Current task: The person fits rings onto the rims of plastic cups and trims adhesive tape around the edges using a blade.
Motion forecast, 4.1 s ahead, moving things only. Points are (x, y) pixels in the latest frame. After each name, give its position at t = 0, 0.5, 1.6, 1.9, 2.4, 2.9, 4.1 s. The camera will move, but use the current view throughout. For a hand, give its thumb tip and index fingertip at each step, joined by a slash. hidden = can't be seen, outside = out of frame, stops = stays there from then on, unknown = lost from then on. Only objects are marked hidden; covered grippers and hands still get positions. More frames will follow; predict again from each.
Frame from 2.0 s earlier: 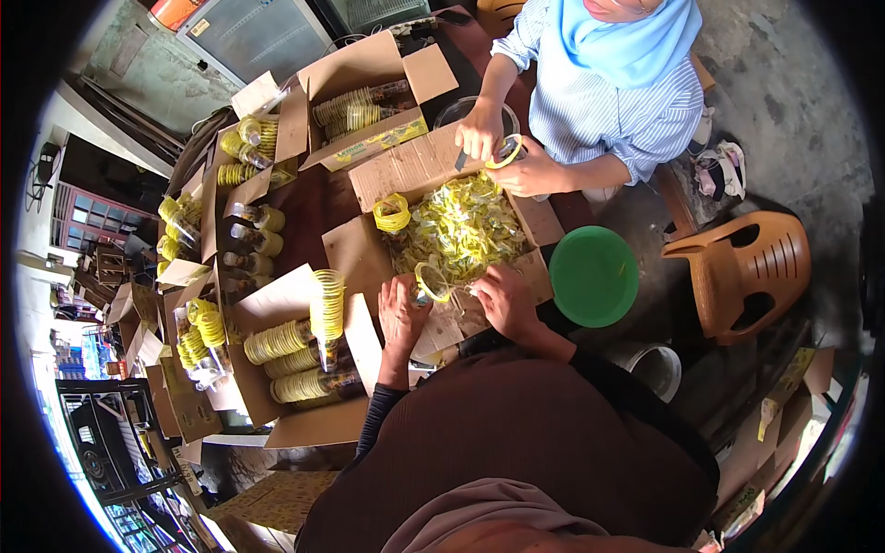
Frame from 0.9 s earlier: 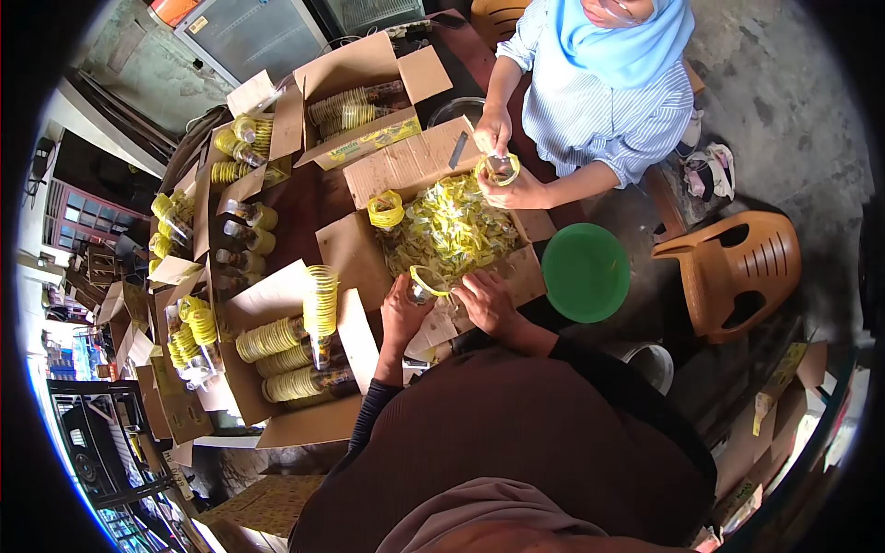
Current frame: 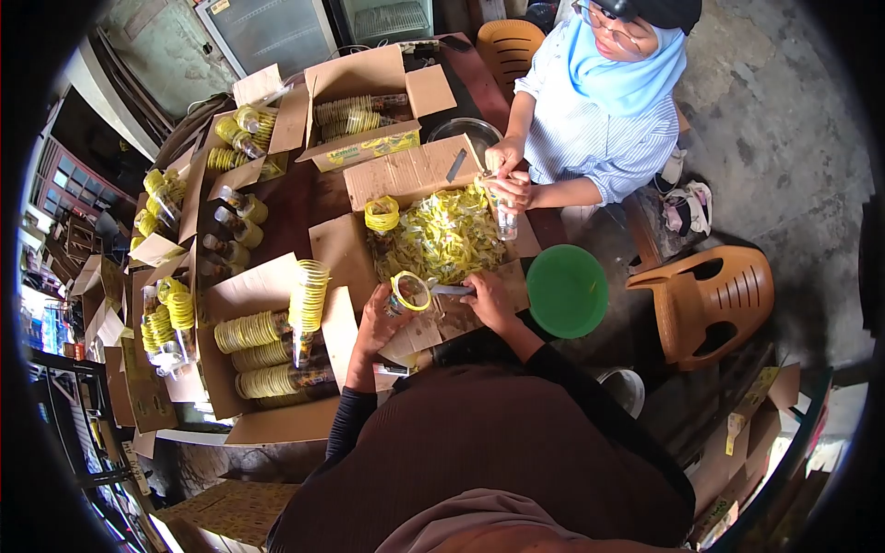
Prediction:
clear plastic cup with yellow ring: (408, 293) (425, 298) (403, 327) (422, 325) (449, 315) (432, 315) (439, 302)
left hand: (411, 310)/(402, 283) (422, 320)/(417, 288) (425, 346)/(404, 316) (443, 341)/(422, 313) (471, 333)/(448, 304) (454, 327)/(428, 301) (449, 322)/(419, 291)
right hand: (463, 294)/(465, 280) (447, 295)/(448, 287) (451, 252)/(455, 238) (524, 247)/(524, 257) (554, 297)/(559, 291) (559, 294)/(561, 285) (464, 281)/(467, 275)

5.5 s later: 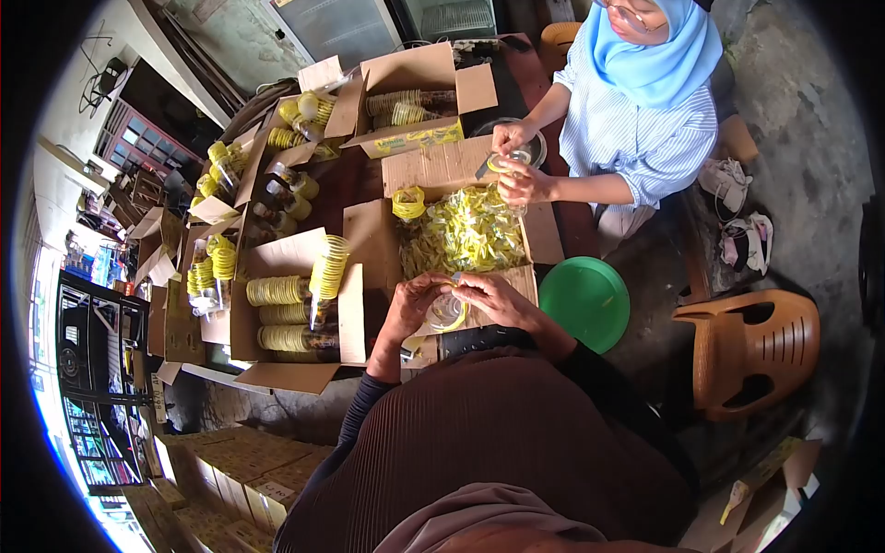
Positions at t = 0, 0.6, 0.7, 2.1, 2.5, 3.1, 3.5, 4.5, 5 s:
clear plastic cup with yellow ring: (445, 310) (431, 308) (435, 302) (454, 312) (453, 307) (451, 308) (451, 308) (417, 306) (412, 298)
left hand: (444, 286)/(449, 279) (435, 287)/(439, 284) (436, 281)/(438, 278) (470, 334)/(452, 280) (468, 330)/(453, 276) (472, 323)/(455, 286) (469, 320)/(456, 293) (432, 324)/(415, 286) (417, 308)/(404, 271)
right hand: (454, 290)/(460, 292) (494, 257)/(494, 259) (479, 275)/(479, 266) (462, 291)/(470, 290) (460, 290)/(463, 294) (461, 291)/(469, 290) (461, 290)/(470, 288) (481, 281)/(481, 270) (477, 272)/(481, 266)

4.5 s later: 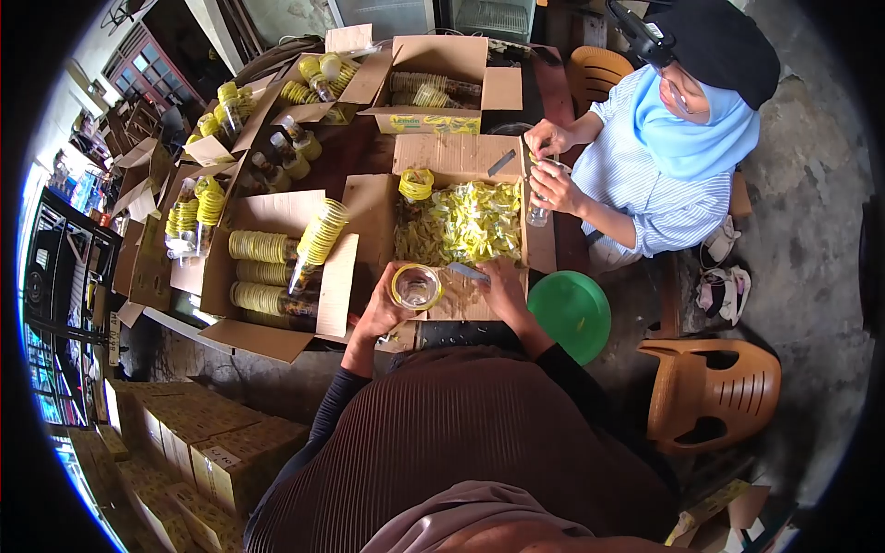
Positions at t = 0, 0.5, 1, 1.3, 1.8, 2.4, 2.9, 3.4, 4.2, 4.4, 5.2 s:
clear plastic cup with yellow ring: (415, 288) (415, 278) (433, 262) (433, 261) (448, 265) (451, 267) (428, 264) (425, 266) (424, 239) stops
small metal blade: (467, 272) (461, 262) (456, 257) (457, 264) (469, 262) (474, 253) (467, 258) (467, 274) (477, 256) stops
left hand: (426, 309)/(416, 267) (419, 289)/(410, 250) (443, 279)/(442, 267) (438, 273)/(435, 264) (447, 282)/(449, 275) (454, 282)/(454, 271) (437, 268)/(417, 272) (438, 266)/(419, 260) (427, 268)/(438, 247) (430, 266)/(442, 244) (425, 259)/(436, 237)

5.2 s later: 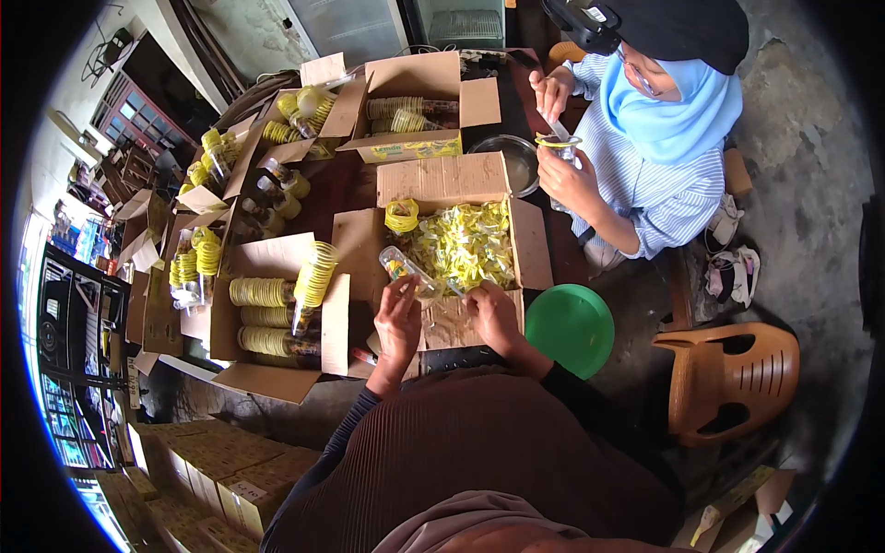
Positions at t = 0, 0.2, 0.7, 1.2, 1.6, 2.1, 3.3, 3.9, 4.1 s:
clear plastic cup with yellow ring: (407, 272) (418, 287) (434, 309) (442, 326) (405, 302) (424, 302) (442, 319) (435, 317) (435, 315)
small metal blade: (458, 289) (457, 294) (467, 313) (467, 313) (467, 313) hidden hidden (473, 318) (475, 315)
left hand: (410, 297)/(417, 275) (410, 291)/(407, 281) (418, 299)/(417, 297) (435, 307)/(436, 304) (387, 292)/(396, 296) (407, 303)/(407, 297) (461, 334)/(434, 292) (449, 318)/(431, 295) (432, 305)/(430, 294)
right hand: (470, 298)/(473, 299) (474, 296)/(473, 295) (464, 288)/(464, 282) (458, 308)/(471, 307) (476, 296)/(481, 295) (438, 307)/(449, 299) (450, 323)/(457, 319) (478, 297)/(483, 294) (485, 297)/(485, 289)

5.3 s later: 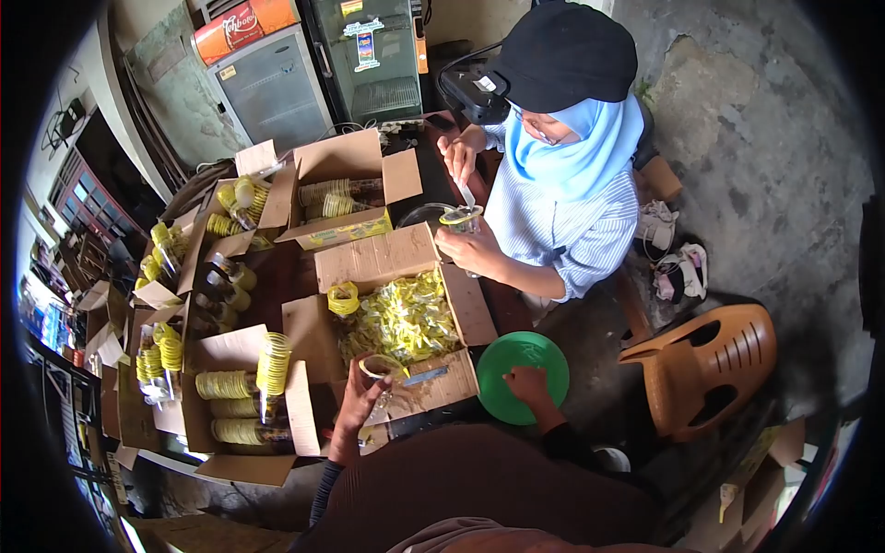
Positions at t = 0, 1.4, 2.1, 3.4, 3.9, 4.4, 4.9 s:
clear plastic cup with yellow ring: (379, 375) (381, 383) (387, 382) (401, 387) (408, 385) (388, 371) (384, 377)
left hand: (390, 374)/(373, 349) (398, 397)/(370, 361) (402, 393)/(375, 361) (414, 399)/(403, 356) (419, 394)/(413, 361) (404, 388)/(381, 344) (395, 394)/(372, 359)
right hand: (509, 379)/(513, 377) (454, 381)/(448, 368) (417, 387)/(415, 375) (424, 387)/(423, 384) (426, 388)/(430, 384) (439, 371)/(436, 365) (430, 374)/(427, 354)

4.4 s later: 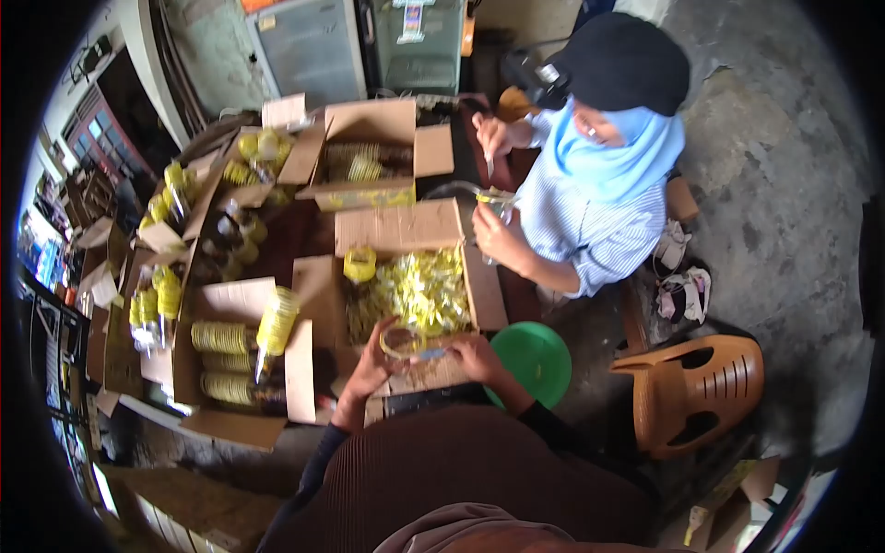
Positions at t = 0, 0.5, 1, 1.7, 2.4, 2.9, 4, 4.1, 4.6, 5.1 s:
clear plastic cup with yellow ring: (402, 343) (396, 348) (372, 336) (383, 343) (387, 343) (391, 343) (402, 373) (415, 379) (400, 360) (393, 358)
small metal blade: (431, 354) (436, 351) (425, 333) (418, 344) (419, 339) (418, 340) hidden hidden hidden hidden
left hand: (416, 361)/(398, 314) (406, 367)/(387, 329) (389, 348)/(383, 336) (392, 351)/(391, 345) (399, 352)/(397, 345) (401, 353)/(399, 345) (403, 383)/(401, 373) (420, 395)/(424, 385) (401, 380)/(406, 372) (401, 373)/(386, 351)
right hand: (449, 349)/(448, 343) (439, 351)/(440, 331) (444, 334)/(445, 327) (419, 353)/(416, 346) (432, 344)/(433, 337) (430, 347)/(430, 340) (426, 369)/(425, 362) (435, 365)/(432, 358) (437, 358)/(436, 352) (430, 360)/(430, 355)

